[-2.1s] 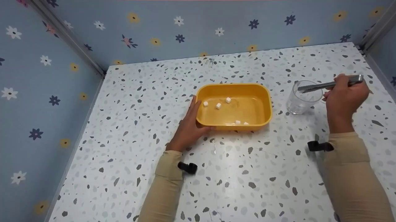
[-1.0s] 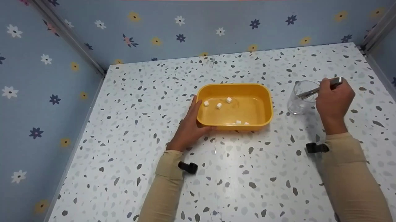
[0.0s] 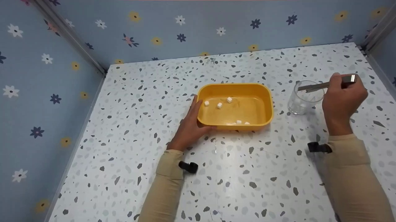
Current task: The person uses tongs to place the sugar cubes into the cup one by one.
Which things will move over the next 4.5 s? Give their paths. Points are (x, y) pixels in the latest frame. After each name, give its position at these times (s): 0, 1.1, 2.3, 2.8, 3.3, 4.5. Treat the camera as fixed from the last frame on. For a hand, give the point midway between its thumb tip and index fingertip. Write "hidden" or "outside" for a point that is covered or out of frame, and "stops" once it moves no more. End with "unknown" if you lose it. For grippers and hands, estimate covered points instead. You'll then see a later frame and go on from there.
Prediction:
metal tongs: (327, 84) (313, 84) (263, 92) (250, 95) (242, 98) (240, 100)
right hand: (331, 75) (317, 74) (265, 83) (251, 89) (241, 92) (237, 96)

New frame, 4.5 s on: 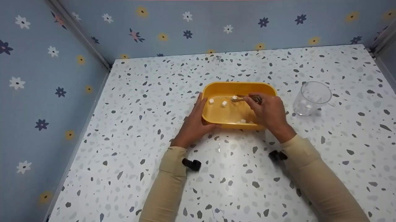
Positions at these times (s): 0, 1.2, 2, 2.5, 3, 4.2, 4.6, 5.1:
metal tongs: (246, 99) (246, 99) (247, 99) (249, 99) (251, 98) (255, 97) (258, 95) (264, 93)
right hand: (242, 94) (245, 98) (248, 98) (250, 99) (251, 97) (257, 92) (260, 90) (266, 87)

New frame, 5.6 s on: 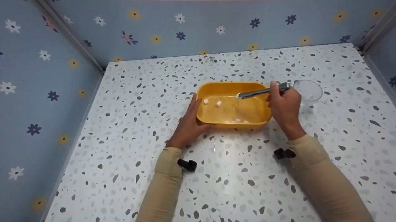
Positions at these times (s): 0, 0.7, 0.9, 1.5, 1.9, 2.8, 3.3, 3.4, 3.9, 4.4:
metal tongs: (264, 92) (272, 95) (273, 95) (286, 90) (301, 84) (326, 79) (337, 78) (338, 79) (336, 82) (327, 86)
white sugar cube: (238, 96) (245, 98) (247, 98) (256, 93) (269, 85) (290, 79) (300, 78) (301, 79) (303, 85) (299, 93)
right hand: (266, 86) (275, 88) (276, 88) (289, 83) (305, 78) (331, 72) (343, 71) (344, 71) (341, 73) (331, 78)

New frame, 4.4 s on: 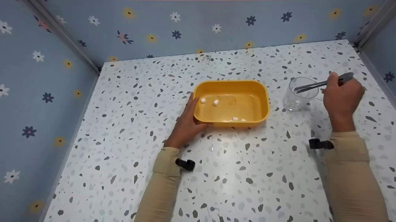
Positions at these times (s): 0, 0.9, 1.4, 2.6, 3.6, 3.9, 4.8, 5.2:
metal tongs: (323, 83) (318, 87) (319, 86) (322, 77) (291, 84) (285, 84) (258, 86) (252, 90)
right hand: (326, 75) (323, 80) (324, 78) (326, 69) (296, 79) (289, 79) (263, 81) (255, 86)

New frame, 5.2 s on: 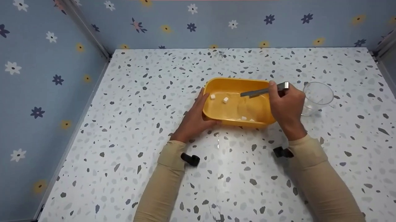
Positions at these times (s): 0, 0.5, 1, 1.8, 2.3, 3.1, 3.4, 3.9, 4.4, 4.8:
metal tongs: (265, 91) (254, 94) (242, 98) (238, 101) stops
right hand: (270, 87) (257, 93) (241, 96) (234, 99) stops

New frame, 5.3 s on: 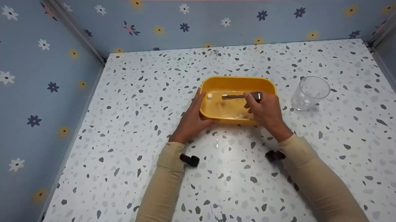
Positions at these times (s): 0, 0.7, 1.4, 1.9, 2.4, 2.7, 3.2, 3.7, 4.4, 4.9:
metal tongs: (241, 96) (250, 91) (255, 87) (258, 87) (263, 85) (265, 85) (276, 80) (290, 75) (315, 69) (331, 72)
white sugar cube: (225, 96) (226, 92) (228, 86) (230, 86) (234, 84) (236, 84) (246, 79) (259, 73) (282, 64) (296, 65)
right hand: (240, 94) (252, 87) (259, 82) (263, 80) (268, 78) (270, 78) (281, 73) (296, 68) (321, 64) (338, 67)

